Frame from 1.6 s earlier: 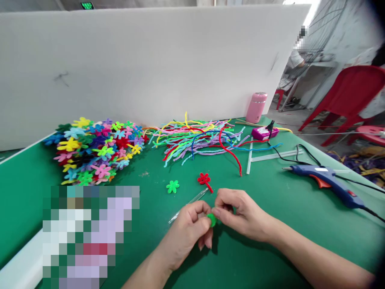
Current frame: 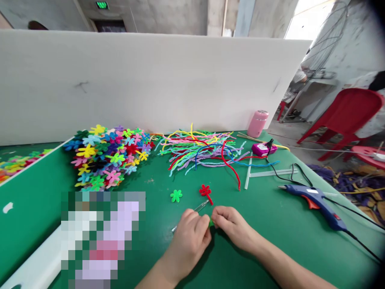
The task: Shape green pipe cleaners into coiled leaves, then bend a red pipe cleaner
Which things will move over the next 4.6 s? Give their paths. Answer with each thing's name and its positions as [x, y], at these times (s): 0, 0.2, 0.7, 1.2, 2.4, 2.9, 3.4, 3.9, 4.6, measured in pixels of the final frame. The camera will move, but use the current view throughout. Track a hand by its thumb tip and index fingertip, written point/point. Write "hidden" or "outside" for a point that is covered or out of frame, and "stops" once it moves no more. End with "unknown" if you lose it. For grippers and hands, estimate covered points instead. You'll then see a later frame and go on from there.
green pipe cleaner piece: [212, 224] [209, 223] [204, 224] [208, 220] [209, 222] [208, 219] [209, 220] [210, 218] [212, 210]
left hand: [204, 226]/[210, 231] [202, 224]/[208, 231] [208, 225]/[205, 225] [202, 222]/[208, 227] [204, 223]/[208, 228] [203, 221]/[208, 226] [203, 223]/[208, 230] [204, 221]/[207, 228] [204, 217]/[209, 223]
right hand: [213, 217]/[219, 228] [210, 215]/[216, 227] [208, 219]/[211, 224] [207, 210]/[216, 222] [209, 213]/[219, 220] [210, 214]/[208, 203] [209, 214]/[209, 204] [209, 211]/[210, 203] [217, 199]/[215, 192]

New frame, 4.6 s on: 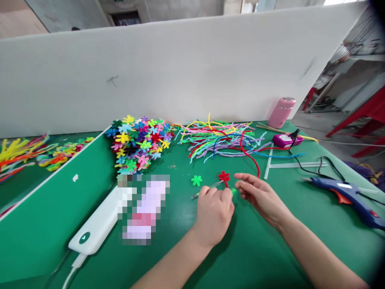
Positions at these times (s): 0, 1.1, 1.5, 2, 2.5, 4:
left hand: [225, 197]/[230, 202] [233, 198]/[231, 188] [229, 194]/[231, 194] [231, 197]/[233, 201] [233, 199]/[232, 193] [227, 191]/[227, 194]
right hand: [239, 182]/[235, 177] [235, 187]/[230, 181] [233, 186]/[230, 180] [234, 192]/[230, 183] stops

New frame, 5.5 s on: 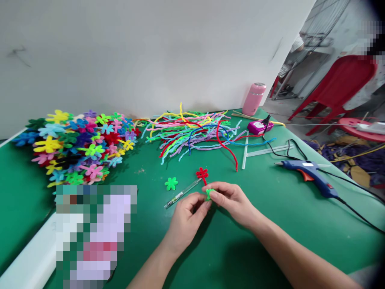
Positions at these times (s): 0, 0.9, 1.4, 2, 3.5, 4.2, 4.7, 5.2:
left hand: [211, 201]/[212, 209] [209, 199]/[206, 211] [208, 200]/[211, 207] [202, 195]/[202, 196] [201, 192]/[204, 198] [205, 196]/[208, 195] [206, 197]/[207, 202] [207, 198]/[207, 201]
right hand: [210, 194]/[203, 193] [208, 199]/[201, 193] [214, 190]/[204, 186] [212, 197]/[206, 185] [211, 192]/[207, 185] [213, 189]/[210, 181] [209, 202]/[202, 188] [210, 200]/[203, 192]

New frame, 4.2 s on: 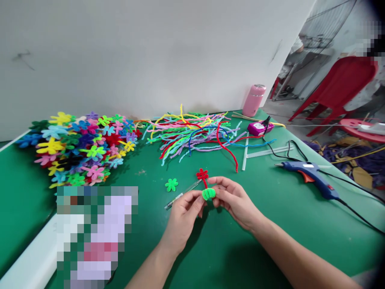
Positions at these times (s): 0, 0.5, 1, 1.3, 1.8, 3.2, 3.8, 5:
green pipe cleaner piece: [209, 194] [210, 197] [211, 198] [211, 197] [213, 194] [207, 199] [206, 197] [201, 199]
left hand: [205, 197]/[209, 196] [206, 198]/[207, 203] [207, 199]/[207, 202] [207, 200]/[207, 203] [205, 198]/[207, 195] [202, 199]/[204, 201] [200, 196]/[201, 201] [208, 200]/[209, 208]
right hand: [213, 190]/[210, 183] [209, 203]/[202, 190] [210, 202]/[203, 194] [210, 202]/[204, 194] [211, 201]/[207, 182] [212, 191]/[206, 184] [211, 192]/[206, 183] [208, 197]/[205, 198]

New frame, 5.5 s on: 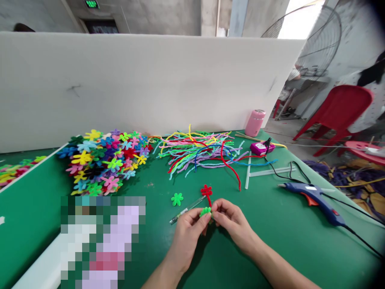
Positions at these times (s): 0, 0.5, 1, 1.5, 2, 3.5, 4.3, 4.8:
green pipe cleaner piece: [206, 212] [205, 213] [207, 214] [211, 214] [214, 214] [209, 212] [209, 213] [207, 215]
left hand: [211, 214]/[214, 218] [211, 215]/[215, 217] [212, 216]/[216, 217] [214, 219]/[220, 212] [212, 216]/[220, 210] [211, 214]/[214, 212] [210, 215]/[214, 215] [212, 218]/[213, 217]
right hand: [212, 211]/[214, 215] [212, 211]/[214, 213] [214, 210]/[212, 211] [216, 210]/[214, 206] [219, 208]/[216, 204] [214, 210]/[212, 207] [212, 216]/[213, 216] [213, 213]/[216, 215]

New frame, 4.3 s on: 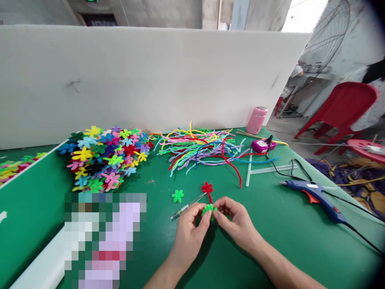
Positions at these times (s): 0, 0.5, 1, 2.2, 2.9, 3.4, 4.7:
left hand: [211, 211]/[214, 212] [212, 214]/[214, 213] [212, 210]/[217, 211] [209, 210]/[213, 214] [212, 211]/[211, 217] [211, 209]/[212, 213] [211, 218]/[216, 221]
right hand: [213, 212]/[214, 213] [214, 210]/[216, 212] [213, 211]/[212, 213] [214, 213]/[211, 214] [215, 208]/[216, 214] [214, 209]/[213, 212] [218, 216]/[215, 223]

